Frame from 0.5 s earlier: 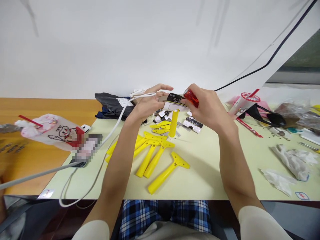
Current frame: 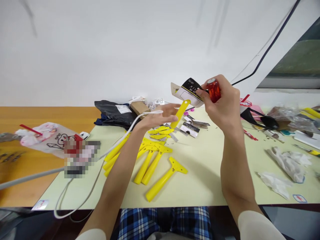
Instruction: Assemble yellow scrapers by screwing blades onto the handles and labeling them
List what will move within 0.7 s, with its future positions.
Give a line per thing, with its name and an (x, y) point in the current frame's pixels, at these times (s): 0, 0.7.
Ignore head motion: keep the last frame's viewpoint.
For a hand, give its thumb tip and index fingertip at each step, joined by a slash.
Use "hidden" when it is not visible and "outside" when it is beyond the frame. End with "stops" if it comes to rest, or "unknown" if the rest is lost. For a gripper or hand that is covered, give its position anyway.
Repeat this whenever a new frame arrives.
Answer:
yellow scraper with black-and-white label card: (183, 105) (179, 100)
red-handled screwdriver: (214, 90) (206, 96)
left hand: (178, 114)/(182, 107) (174, 109)/(180, 104)
right hand: (198, 90)/(199, 85) (189, 98)/(196, 98)

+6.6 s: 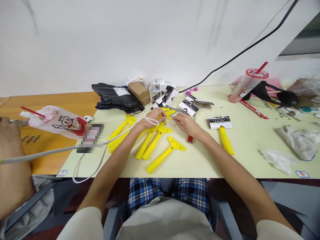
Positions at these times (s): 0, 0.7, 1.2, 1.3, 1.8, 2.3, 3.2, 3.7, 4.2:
yellow scraper handle: (165, 154) (165, 156) (164, 159) (163, 159) (165, 127) (156, 115) (153, 120) (154, 119) (154, 123)
small yellow clamp plate: hidden hidden hidden hidden hidden hidden (165, 111) (167, 98) (161, 96)
left hand: (166, 118)/(164, 118) (160, 118)/(161, 118) (162, 121)/(163, 121) (163, 121)/(163, 121) (162, 121)/(163, 124) (153, 114)/(154, 117) (157, 119)/(156, 124) (160, 115)/(159, 126) (157, 115)/(156, 125)
right hand: (176, 121)/(173, 123) (173, 140)/(173, 141) (171, 149)/(173, 149) (170, 150)/(172, 149) (171, 111)/(175, 112) (176, 85)/(174, 91) (166, 116)/(168, 114) (165, 100)/(174, 101) (158, 97)/(168, 101)

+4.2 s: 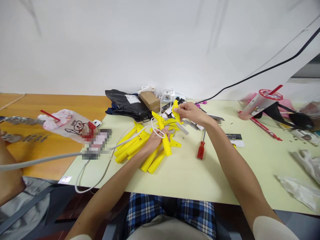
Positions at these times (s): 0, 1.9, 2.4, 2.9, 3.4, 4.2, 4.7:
yellow scraper handle: (164, 135) (156, 131) (160, 131) (169, 144) (166, 136) (169, 138) (181, 140)
small yellow clamp plate: (175, 110) (165, 124) (174, 126) (184, 132) (175, 121) (169, 119) (178, 121)
left hand: (169, 128)/(166, 137) (155, 122)/(160, 121) (162, 119)/(166, 123) unknown
right hand: (172, 110)/(181, 115) (158, 123)/(164, 124) (169, 119)/(175, 122) (179, 124)/(189, 124) (168, 116)/(176, 119) (168, 123)/(178, 123) (178, 124)/(192, 125)

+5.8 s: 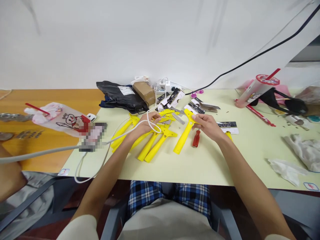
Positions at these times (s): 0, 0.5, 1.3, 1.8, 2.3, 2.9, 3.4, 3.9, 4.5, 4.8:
yellow scraper handle: (185, 133) (190, 129) (189, 131) (187, 135) (179, 148) (180, 148) (187, 152) (195, 150) (193, 150) (191, 149)
left hand: (161, 119)/(160, 119) (153, 123)/(153, 123) (147, 124)/(146, 123) (153, 119)/(150, 119) (177, 127)/(176, 128) (174, 130)/(176, 129) (172, 133)/(177, 133) (176, 137)/(181, 134) (175, 137)/(180, 132) (176, 135)/(177, 133)
right hand: (192, 117)/(196, 125) (200, 111)/(197, 119) (195, 113)/(197, 121) (191, 116)/(194, 125) (177, 126)/(180, 134) (179, 126)/(181, 133) (179, 128)/(180, 135) (179, 127)/(182, 133) stops

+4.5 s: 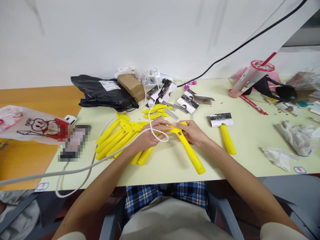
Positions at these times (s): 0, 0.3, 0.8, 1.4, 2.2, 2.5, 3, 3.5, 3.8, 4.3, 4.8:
yellow scraper handle: (188, 148) (186, 147) (188, 144) (188, 144) (182, 137) (183, 140) (182, 139) (180, 141) (179, 133) (185, 128) (185, 134)
small yellow clamp plate: hidden hidden hidden hidden hidden hidden hidden hidden (172, 115) (180, 111) (185, 111)
left hand: (168, 135)/(173, 129) (169, 133)/(170, 130) (172, 133)/(168, 131) (171, 130)/(170, 128) (167, 126)/(164, 123) (170, 127)/(168, 126) (168, 124)/(166, 125) (167, 122)/(165, 122) (165, 117)/(164, 115) (165, 123)/(164, 117) (187, 128)/(188, 114)
right hand: (172, 123)/(178, 130) (170, 123)/(176, 129) (171, 123)/(175, 131) (171, 122)/(174, 130) (182, 113)/(187, 113) (176, 121)/(177, 121) (176, 119)/(173, 117) (174, 120)/(173, 124) (173, 122)/(173, 120) (181, 114)/(182, 116) (182, 118)/(183, 116)

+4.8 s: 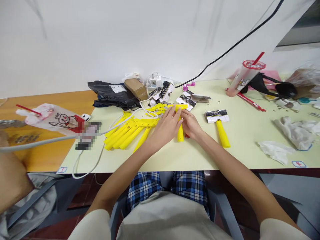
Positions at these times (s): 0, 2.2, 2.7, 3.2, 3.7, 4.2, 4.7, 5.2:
yellow scraper handle: (180, 127) (149, 111) (146, 114) (147, 116) (146, 117) stops
small yellow clamp plate: (180, 107) (156, 100) (153, 100) (153, 103) stops
silver scraper blade: (169, 110) (169, 110) (169, 110) (169, 110) (166, 104) (159, 96) stops
left hand: (182, 121)/(183, 110) (150, 111)/(150, 99) (149, 108)/(147, 102) (151, 110)/(148, 105) (150, 111)/(148, 104) stops

